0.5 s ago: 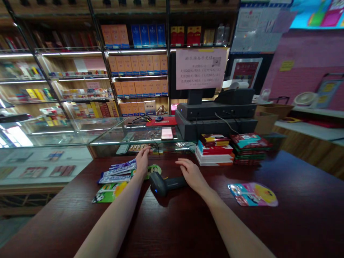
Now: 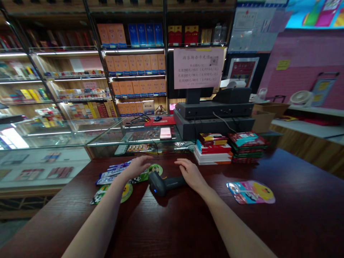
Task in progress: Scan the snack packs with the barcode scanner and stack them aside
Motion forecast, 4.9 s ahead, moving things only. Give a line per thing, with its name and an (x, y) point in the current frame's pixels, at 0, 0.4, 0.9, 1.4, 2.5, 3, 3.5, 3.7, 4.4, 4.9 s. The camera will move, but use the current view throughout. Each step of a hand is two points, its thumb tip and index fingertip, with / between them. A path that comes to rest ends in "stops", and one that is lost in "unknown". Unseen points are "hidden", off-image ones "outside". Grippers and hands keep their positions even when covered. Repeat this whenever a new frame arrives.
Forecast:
green panda lollipop pack: (147, 173) (149, 172) (151, 163) (159, 160) (168, 157) (164, 159) (165, 158) (165, 159) (170, 157) (169, 157)
left hand: (151, 164)/(153, 159) (151, 173)/(155, 163) (152, 167)/(155, 154) (159, 165)/(164, 152) (158, 164)/(162, 151) (150, 159)/(156, 157) (153, 158)/(156, 154) (151, 157)/(157, 151) (158, 163)/(162, 152) (158, 165)/(161, 151)
right hand: (181, 166)/(174, 164) (181, 166)/(174, 163) (180, 166)/(174, 159) (173, 167)/(174, 150) (174, 168)/(178, 152) (174, 166)/(175, 154) (180, 159)/(177, 154) (181, 158)/(178, 156) (183, 156)/(180, 162) (184, 156)/(180, 163)

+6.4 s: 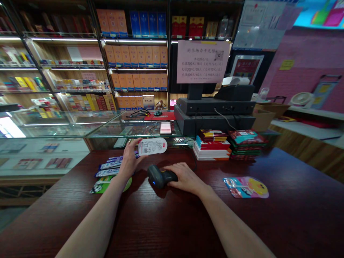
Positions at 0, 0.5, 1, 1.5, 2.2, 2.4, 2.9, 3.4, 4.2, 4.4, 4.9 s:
green panda lollipop pack: (151, 147) (152, 147) (152, 147) (152, 147) (153, 147) (154, 147) (159, 148) (165, 151) (169, 151) stops
black handheld barcode scanner: (162, 176) (164, 170) (165, 169) (164, 174) (160, 179) stops
left hand: (146, 154)/(140, 140) (147, 155)/(140, 140) (147, 155)/(140, 140) (147, 155)/(140, 142) (148, 155)/(142, 142) (149, 156)/(143, 143) (154, 157)/(148, 144) (158, 160)/(155, 145) (154, 153)/(154, 140) (155, 153)/(154, 142) (151, 151)/(152, 151)
right hand: (169, 184)/(163, 171) (170, 178)/(167, 166) (172, 179)/(168, 167) (170, 183)/(166, 170) (167, 187)/(162, 174) (165, 187)/(162, 172) (178, 158)/(177, 150) (182, 154)/(181, 152) (185, 152)/(186, 153) (185, 152)/(186, 153) (185, 152)/(182, 148)

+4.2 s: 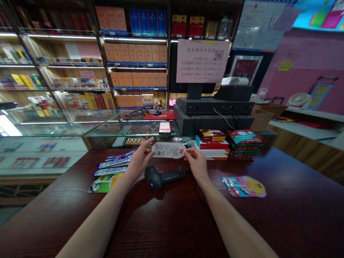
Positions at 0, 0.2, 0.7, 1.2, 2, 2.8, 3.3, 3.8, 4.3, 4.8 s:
green panda lollipop pack: (168, 150) (168, 150) (167, 148) (169, 150) (168, 149) (170, 149) (169, 149) (167, 149) (171, 148) (187, 155)
left hand: (153, 153)/(153, 139) (154, 153)/(153, 142) (150, 150)/(151, 150) (151, 154)/(153, 156) (151, 152)/(153, 152) (157, 157)/(156, 140) (155, 157)/(155, 140) (155, 158)/(154, 140) (158, 156)/(157, 139) (174, 162)/(173, 146)
right hand: (184, 152)/(185, 152) (184, 151)/(185, 152) (184, 151)/(181, 148) (183, 151)/(184, 145) (183, 153)/(183, 144) (181, 156)/(185, 142) (179, 157)/(182, 143) (179, 157)/(181, 144) (184, 154)/(186, 142) (200, 161)/(202, 148)

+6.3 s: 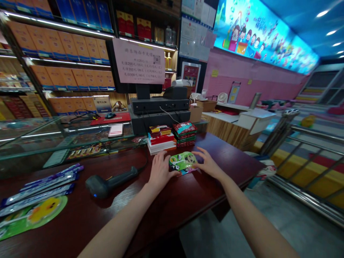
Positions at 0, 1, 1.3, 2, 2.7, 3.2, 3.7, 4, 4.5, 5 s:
green pack with yellow duck lollipop: (31, 217) (31, 217) (31, 217) (31, 217) (31, 217) (31, 217) (31, 217) (31, 217) (31, 218) (62, 193)
left hand: (178, 173)/(172, 157) (181, 175)/(174, 162) (181, 175)/(175, 161) (180, 173)/(174, 159) (149, 162)/(150, 155) (119, 162)/(120, 154) (91, 168)/(90, 161) (79, 176)/(80, 169) (75, 178)/(75, 174) (92, 162)/(94, 159)
right hand: (194, 164)/(192, 153) (196, 166)/(195, 157) (196, 163)/(195, 156) (194, 158)/(192, 153) (171, 161)/(168, 155) (150, 165)/(146, 158) (128, 169)/(123, 162) (120, 171)/(116, 164) (122, 171)/(118, 165) (125, 168)/(120, 162)

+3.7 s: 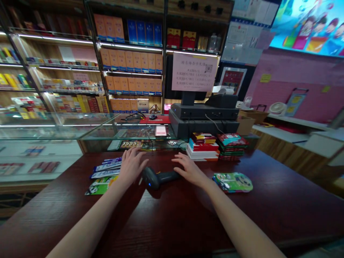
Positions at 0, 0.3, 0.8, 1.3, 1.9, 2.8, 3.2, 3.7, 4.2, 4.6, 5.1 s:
green pack with yellow duck lollipop: (106, 186) (106, 186) (106, 185) (123, 174) (140, 166) (139, 166) (140, 164) (147, 155) (158, 157) (160, 158) (163, 155)
left hand: (147, 160)/(146, 154) (138, 164)/(138, 158) (134, 165)/(132, 161) (145, 154)/(145, 152) (154, 148)/(157, 146) (144, 168)/(146, 158) (145, 167)/(145, 158) (153, 159)/(151, 146) (163, 164)/(162, 149) (167, 166)/(165, 150) (163, 164)/(159, 142)
right hand: (175, 169)/(171, 161) (169, 169)/(165, 162) (170, 169)/(166, 162) (172, 167)/(168, 161) (172, 166)/(169, 160) (172, 167)/(168, 162) (172, 167)/(168, 162) (171, 165)/(168, 156) (168, 166)/(171, 146) (168, 166)/(168, 149) (172, 163)/(171, 148)

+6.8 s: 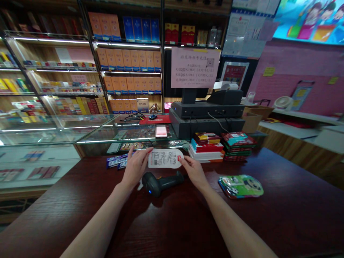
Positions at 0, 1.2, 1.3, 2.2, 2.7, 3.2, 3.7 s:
green pack with yellow duck lollipop: (165, 158) (164, 157) (164, 156) (148, 150) stops
black handheld barcode scanner: (158, 183) (158, 183) (158, 183) (157, 185) (156, 185) (162, 176) (160, 177)
left hand: (149, 156)/(153, 149) (154, 165)/(154, 147) (153, 165)/(153, 147) (142, 158)/(139, 144) stops
right hand: (179, 158)/(176, 159) (179, 158)/(175, 157) (179, 159)/(175, 155) (165, 195)/(162, 167) (163, 191)/(159, 176) (167, 183)/(164, 168) (166, 185)/(164, 172)

